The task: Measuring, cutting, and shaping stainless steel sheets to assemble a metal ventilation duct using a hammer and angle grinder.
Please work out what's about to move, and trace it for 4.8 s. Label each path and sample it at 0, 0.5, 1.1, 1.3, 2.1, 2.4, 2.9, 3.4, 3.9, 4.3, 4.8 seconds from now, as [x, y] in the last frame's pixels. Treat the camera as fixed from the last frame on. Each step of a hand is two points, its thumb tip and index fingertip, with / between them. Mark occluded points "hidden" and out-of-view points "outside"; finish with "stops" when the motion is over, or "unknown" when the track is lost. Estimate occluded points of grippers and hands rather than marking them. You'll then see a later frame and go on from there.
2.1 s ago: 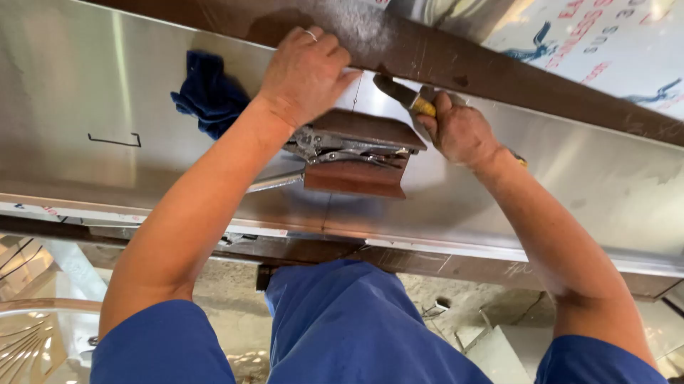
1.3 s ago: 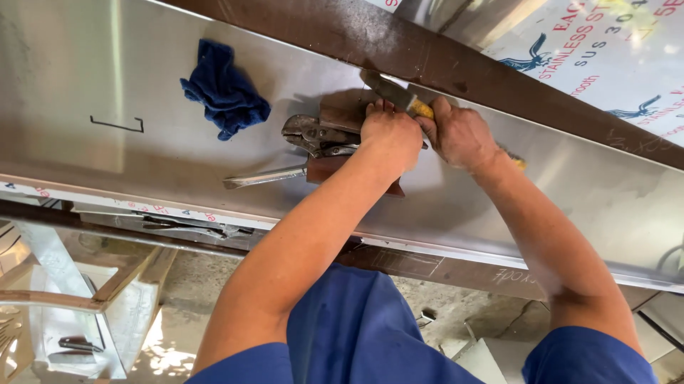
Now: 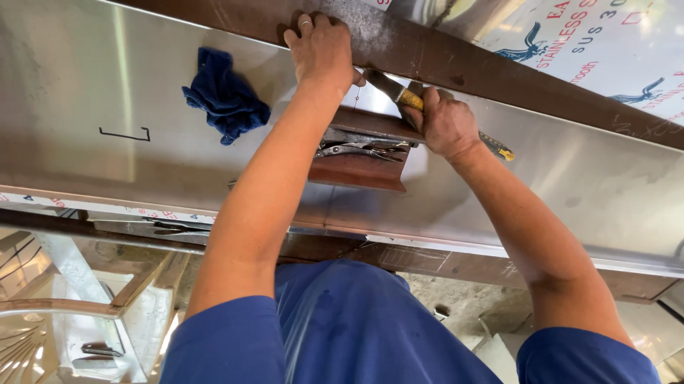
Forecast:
yellow-handled hammer: [430, 110] [433, 113] [433, 114] [436, 116] [435, 114] [434, 113] [450, 122] [457, 125] [528, 112] [475, 86] [458, 71]
rusty steel beam block with locking pliers: [361, 150] [361, 150] [361, 150] [361, 150] [358, 144] [360, 143] [362, 138] [360, 127] [367, 123] [371, 130] [370, 130]
left hand: [360, 84]/[338, 46] [356, 79]/[343, 45] [361, 81]/[341, 52] [366, 84]/[359, 64] [401, 210]/[408, 130] [385, 165]/[409, 140] [388, 160]/[410, 133] [388, 149]/[403, 128] [388, 162]/[380, 159] [387, 157]/[382, 159] [386, 155]/[382, 158]
right hand: [406, 110]/[429, 98] [407, 111]/[429, 102] [407, 112]/[431, 102] [407, 113]/[429, 98] [405, 111]/[429, 103] [407, 108]/[430, 104] [431, 121]/[447, 114] [436, 118]/[456, 108] [510, 118]/[526, 90] [478, 99]/[471, 71] [462, 87]/[458, 57]

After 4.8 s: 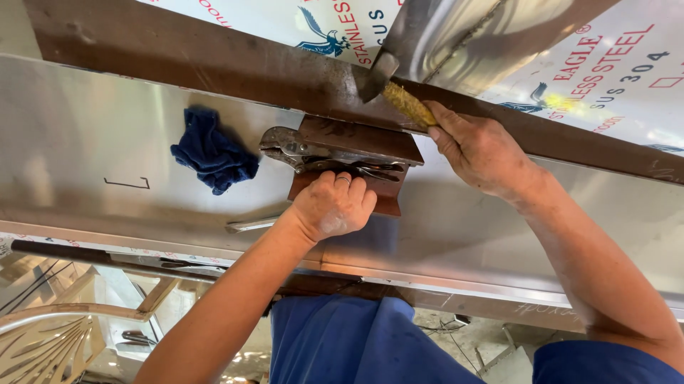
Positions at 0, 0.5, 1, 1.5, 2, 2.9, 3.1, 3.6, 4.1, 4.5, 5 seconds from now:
yellow-handled hammer: [427, 117] [436, 118] [463, 71] [453, 123] [476, 124] [439, 137] [426, 135] [451, 107] [449, 120] [461, 128] [483, 122]
rusty steel beam block with locking pliers: [351, 163] [346, 166] [348, 161] [348, 163] [347, 164] [344, 164] [343, 165] [344, 166] [341, 173] stops
right hand: [431, 136]/[429, 101] [431, 126]/[439, 112] [446, 68]/[457, 48] [441, 123]/[442, 113] [449, 123]/[411, 79] [432, 142]/[437, 130] [431, 150]/[437, 143] [441, 112]/[447, 98] [440, 118]/[437, 111] [460, 125]/[449, 112] [477, 123]/[475, 111]

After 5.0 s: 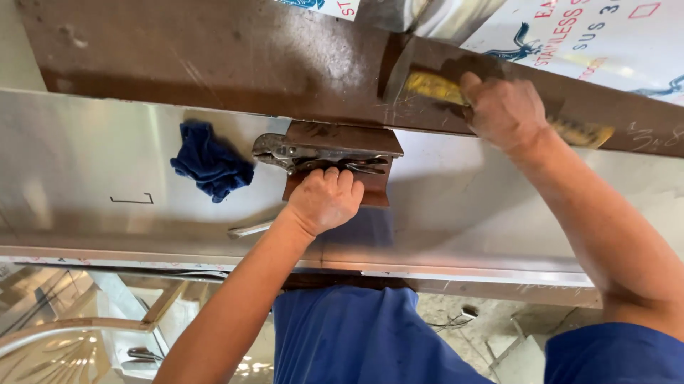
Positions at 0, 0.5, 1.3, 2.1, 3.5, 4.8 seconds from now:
yellow-handled hammer: [481, 103] [456, 110] [441, 108] [435, 181] [433, 90] [433, 90]
rusty steel beam block with locking pliers: [339, 161] [343, 157] [343, 159] [338, 136] [319, 117] hidden
left hand: [349, 190]/[343, 194] [349, 188]/[344, 193] [351, 185]/[345, 191] [358, 187]/[345, 174] [377, 183]/[362, 166] [270, 265]/[260, 261]
right hand: [475, 104]/[472, 92] [448, 108]/[439, 97] [429, 113]/[437, 100] [430, 196]/[434, 203] unknown

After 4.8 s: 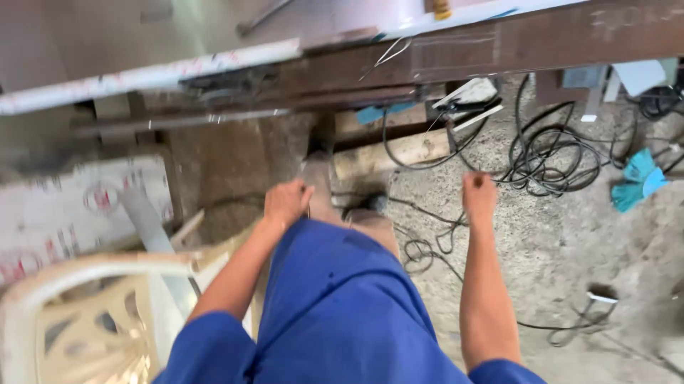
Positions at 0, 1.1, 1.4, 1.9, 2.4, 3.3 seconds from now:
left hand: [314, 193]/[304, 195] [308, 270]/[306, 279] [308, 266]/[310, 273] [295, 238]/[293, 245] [288, 224]/[284, 229] outside
right hand: [465, 179]/[474, 181] [460, 82]/[471, 47] [476, 139]/[473, 144] [454, 231]/[452, 233] [451, 183]/[449, 179] [339, 55]/[359, 44]

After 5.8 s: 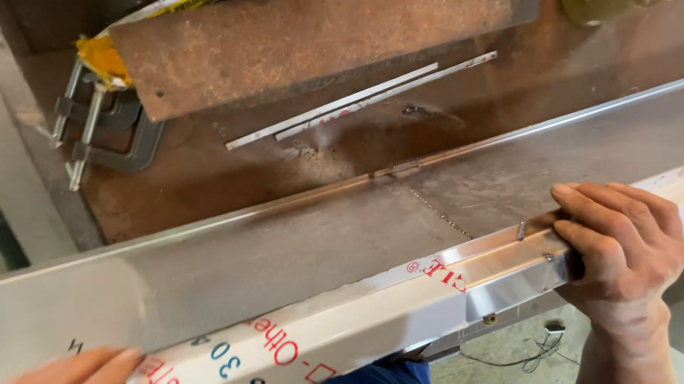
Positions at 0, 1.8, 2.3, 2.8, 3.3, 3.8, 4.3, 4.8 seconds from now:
welded steel duct panel with printed film: [395, 251] [385, 129] [306, 175] [226, 222] [226, 222] [226, 222] hidden hidden
thin stainless steel strip: [387, 95] outside [168, 269] [246, 317] outside outside outside outside
left hand: outside/[149, 344] outside outside outside outside outside outside outside
right hand: [541, 211]/[568, 222] [443, 135]/[502, 56] unknown

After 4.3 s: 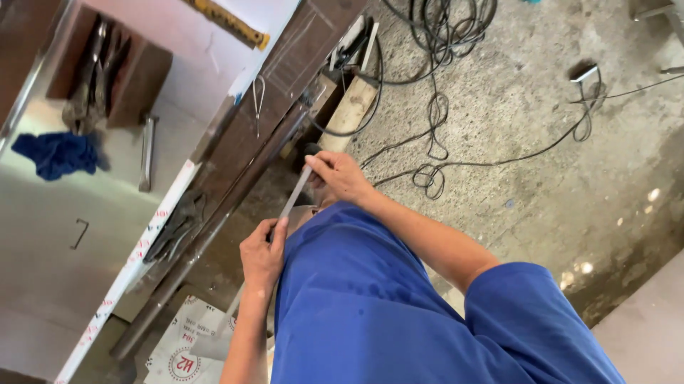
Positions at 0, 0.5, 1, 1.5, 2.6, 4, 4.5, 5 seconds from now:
thin stainless steel strip: [276, 229] [370, 221] [461, 86] outside outside outside outside outside
left hand: [284, 221]/[279, 222] [393, 197]/[378, 201] [491, 71]/[470, 75] outside outside outside outside outside
right hand: [310, 162]/[307, 174] [417, 151]/[421, 157] [522, 32]/[519, 49] outside outside outside outside outside

